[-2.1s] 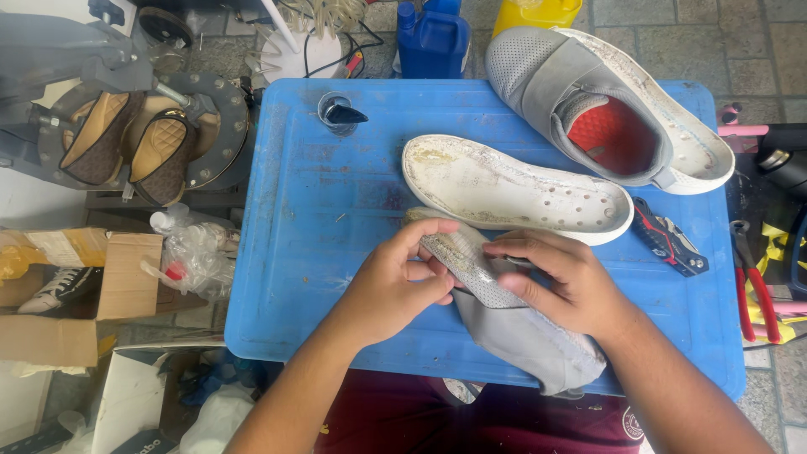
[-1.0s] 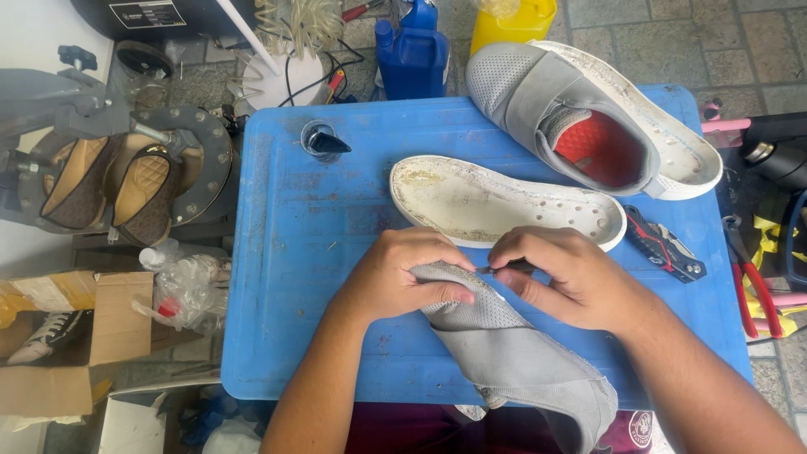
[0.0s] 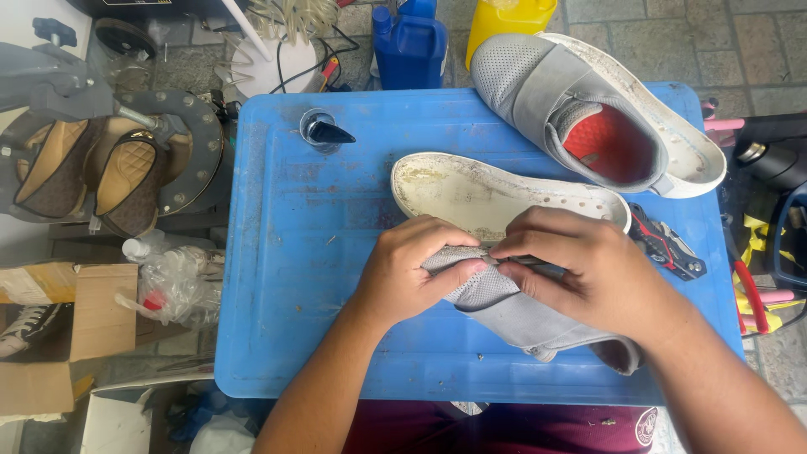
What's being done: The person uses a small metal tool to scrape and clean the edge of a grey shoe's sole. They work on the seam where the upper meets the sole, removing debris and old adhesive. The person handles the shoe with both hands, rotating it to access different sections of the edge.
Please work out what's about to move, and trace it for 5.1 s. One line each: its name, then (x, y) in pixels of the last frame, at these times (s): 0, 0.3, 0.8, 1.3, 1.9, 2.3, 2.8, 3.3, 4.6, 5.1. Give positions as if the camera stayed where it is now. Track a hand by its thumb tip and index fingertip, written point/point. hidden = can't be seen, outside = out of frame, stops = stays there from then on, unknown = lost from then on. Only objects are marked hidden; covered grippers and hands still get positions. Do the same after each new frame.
grey shoe upper: (530, 315) (528, 319) (530, 320) (527, 321) (527, 325) (533, 341) (533, 340) (533, 340) (536, 342) (518, 348)
slim metal utility knife: (527, 262) (529, 270) (531, 272) (530, 273) (528, 264) (536, 278) (533, 286) (531, 282) (532, 290) (541, 290)
left hand: (481, 265)/(471, 244) (481, 271)/(469, 251) (484, 273)/(470, 255) (481, 277)/(469, 258) (478, 283)/(472, 258) (471, 292)/(473, 268) (474, 292)/(476, 269) (472, 291)/(472, 267) (476, 296)/(476, 271) (462, 303)/(468, 277)
right hand: (510, 280)/(500, 258) (518, 285)/(503, 259) (514, 285)/(490, 257) (507, 285)/(487, 263) (514, 283)/(493, 252) (520, 298)/(504, 280) (513, 301)/(493, 286) (512, 297)/(493, 282) (512, 302)/(494, 286) (533, 308)/(513, 294)

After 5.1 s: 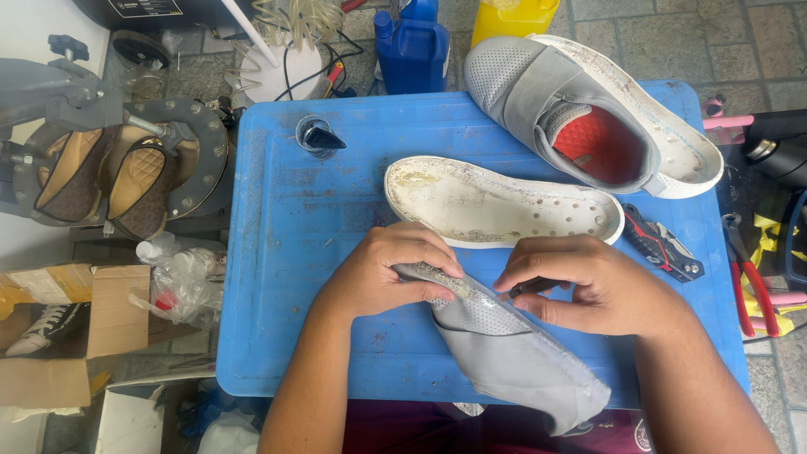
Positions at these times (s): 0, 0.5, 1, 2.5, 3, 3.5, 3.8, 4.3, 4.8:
grey shoe upper: (507, 346) (506, 352) (513, 346) (515, 349) (515, 348) (514, 348) (516, 350) (502, 336) (487, 322)
slim metal utility knife: (530, 288) (512, 297) (514, 298) (513, 296) (515, 297) (519, 299) (518, 297) (527, 275) (528, 279)
left hand: (452, 300)/(457, 275) (437, 297)/(462, 284) (437, 298)/(461, 283) (469, 315)/(464, 286) (471, 318)/(468, 288) (471, 317)/(468, 293) (468, 315)/(463, 286) (458, 315)/(454, 272) (431, 286)/(387, 233)
right hand: (522, 305)/(501, 291) (500, 314)/(479, 304) (497, 313)/(481, 307) (494, 310)/(478, 298) (506, 316)/(484, 301) (498, 317)/(482, 308) (496, 311)/(477, 298) (507, 297)/(493, 273) (500, 309)/(495, 286)

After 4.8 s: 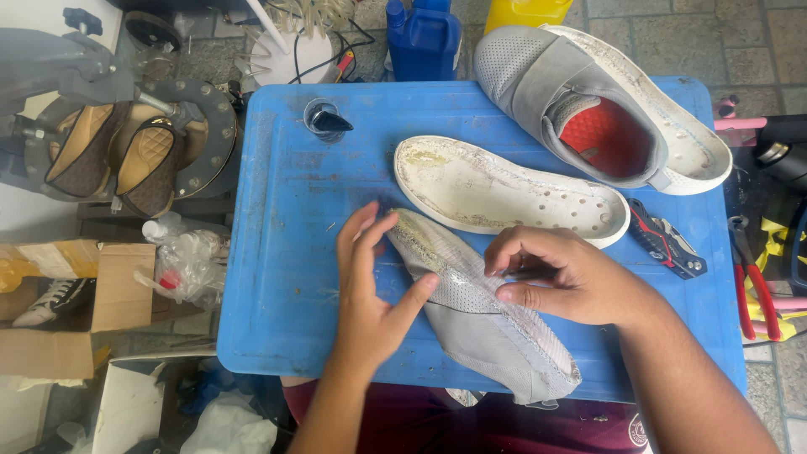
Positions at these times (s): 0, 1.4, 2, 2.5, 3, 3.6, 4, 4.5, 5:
grey shoe upper: (489, 313) (399, 360) (364, 269) (357, 267) (352, 267) (314, 304) (306, 299) (284, 304) (303, 302)
grey shoe upper: (571, 106) (571, 106) (571, 106) (571, 106) (571, 106) (571, 106) (565, 105) (613, 125) (577, 240)
slim metal utility knife: (532, 271) (543, 267) (521, 267) (520, 272) (518, 268) (536, 235) (650, 187) (795, 203) (661, 345)
left hand: (434, 276)/(392, 222) (403, 331)/(440, 286) (458, 295)/(466, 254) (467, 286)/(461, 259) (464, 283)/(456, 256) (370, 256)/(359, 226) (362, 231)/(347, 217) (400, 238)/(394, 211) (502, 229)/(465, 179)
right hand: (503, 300)/(499, 277) (490, 302)/(475, 263) (482, 290)/(477, 258) (486, 281)/(486, 266) (507, 270)/(504, 262) (508, 241)/(516, 242) (607, 206)/(628, 166) (715, 200)/(764, 223) (683, 309)/(686, 306)

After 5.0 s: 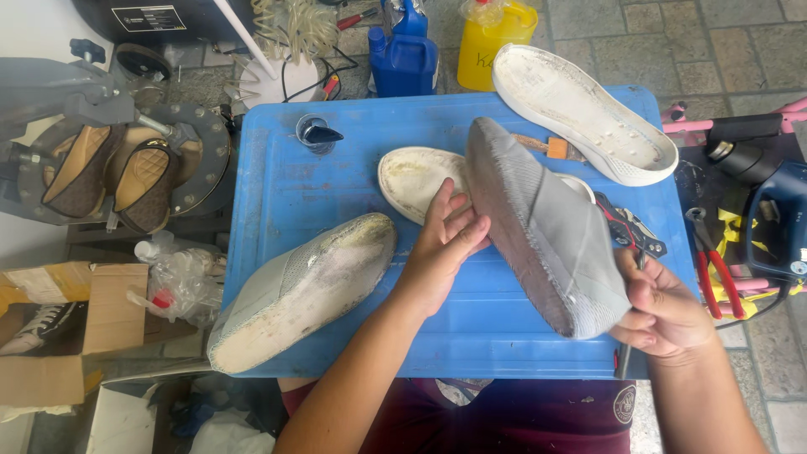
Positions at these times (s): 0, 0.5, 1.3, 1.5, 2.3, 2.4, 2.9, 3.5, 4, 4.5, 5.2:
grey shoe upper: (549, 230) (438, 213) (452, 274) (449, 275) (435, 279) (435, 283) (429, 283) (443, 270) (441, 243) (471, 227) (528, 99)
slim metal utility knife: (629, 322) (595, 297) (524, 233) (521, 232) (523, 237) (525, 238) (519, 240) (534, 239) (542, 216) (563, 212) (708, 206)
white rubber sole with yellow glue stains: (473, 189) (473, 189) (473, 189) (473, 189) (473, 189) (473, 189) (473, 189) (473, 189) (486, 198) (523, 169) (514, 172)
left hand: (481, 219)/(449, 182) (439, 250)/(431, 211) (473, 306)/(452, 241) (479, 309)/(450, 240) (430, 315)/(419, 267) (417, 316)/(408, 270) (428, 340)/(381, 271) (414, 307)/(411, 277) (434, 311)/(424, 267) (472, 299)/(472, 280) (633, 137)/(636, 55)
right hand: (645, 287)/(649, 286) (591, 257)/(590, 264) (491, 236)/(509, 215) (490, 234)/(507, 214) (491, 237)/(512, 220) (493, 237)/(514, 220) (487, 239)/(510, 223) (510, 219)/(530, 220) (522, 237)/(527, 211) (542, 218)/(557, 203) (711, 164)/(707, 161)

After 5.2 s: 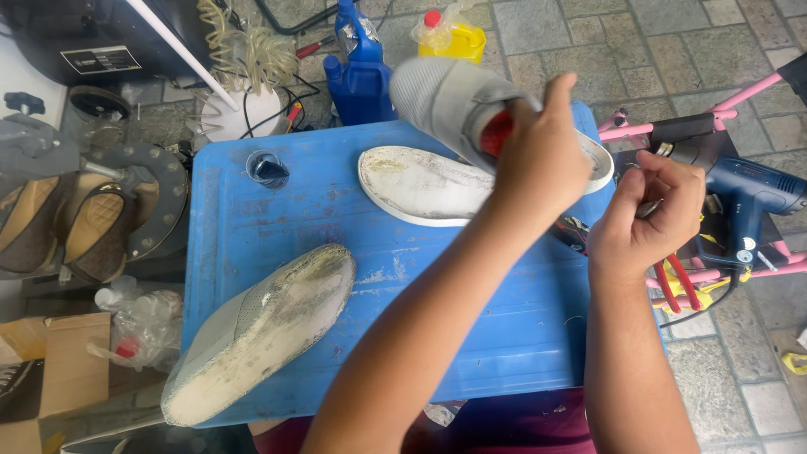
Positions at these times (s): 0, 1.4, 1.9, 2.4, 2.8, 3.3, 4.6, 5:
grey shoe upper: (258, 334) (282, 318) (338, 302) (343, 295) (333, 298) (321, 303) stops
grey shoe upper: (473, 116) (544, 129) stops
slim metal utility knife: (646, 209) (497, 232) (465, 281) (459, 276) (458, 275) (449, 255) (434, 265) (431, 269)
left hand: (571, 148)/(565, 72) (307, 318)/(283, 270) (384, 317)/(375, 281) (405, 312)/(396, 255) (416, 308)/(391, 244) (391, 285)/(380, 220) (400, 267)/(392, 227) (399, 269)/(391, 227)
right hand: (644, 170)/(640, 168) (468, 245)/(481, 222) (428, 284)/(411, 256) (426, 275)/(409, 246) (426, 274)/(410, 243) (450, 271)/(445, 252) (417, 269)/(421, 257) (416, 271)/(420, 259)

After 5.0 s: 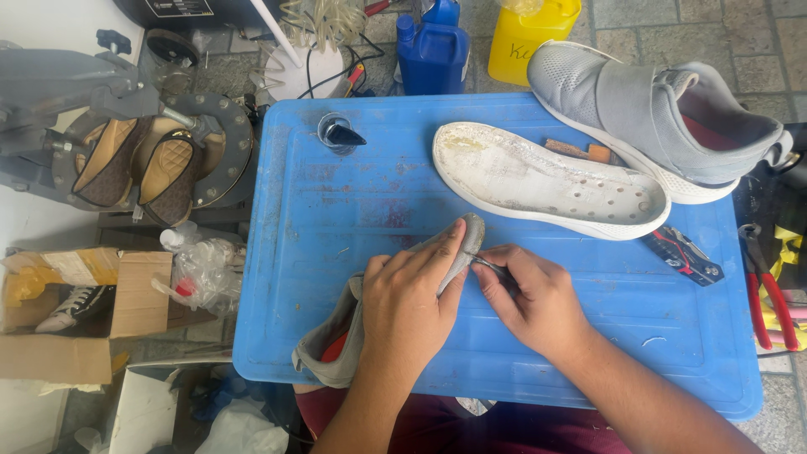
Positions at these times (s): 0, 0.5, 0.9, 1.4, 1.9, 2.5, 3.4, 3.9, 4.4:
grey shoe upper: (385, 303) (382, 305) (383, 305) (383, 306) (387, 325) (405, 329) (418, 340) stops
left hand: (463, 267)/(461, 219) (464, 268)/(461, 221) (463, 268)/(460, 221) (464, 270)/(456, 217) (449, 293)/(451, 196) (451, 264)/(461, 221) (450, 289)/(464, 247) (451, 286)/(461, 252) (454, 282)/(462, 249)
right hand: (481, 271)/(486, 257) (480, 270)/(487, 256) (481, 271)/(488, 259) (478, 272)/(482, 258) (484, 269)/(484, 258) (481, 283)/(483, 273) (482, 282)/(479, 268) (475, 293)/(473, 279) (474, 287)/(471, 271)

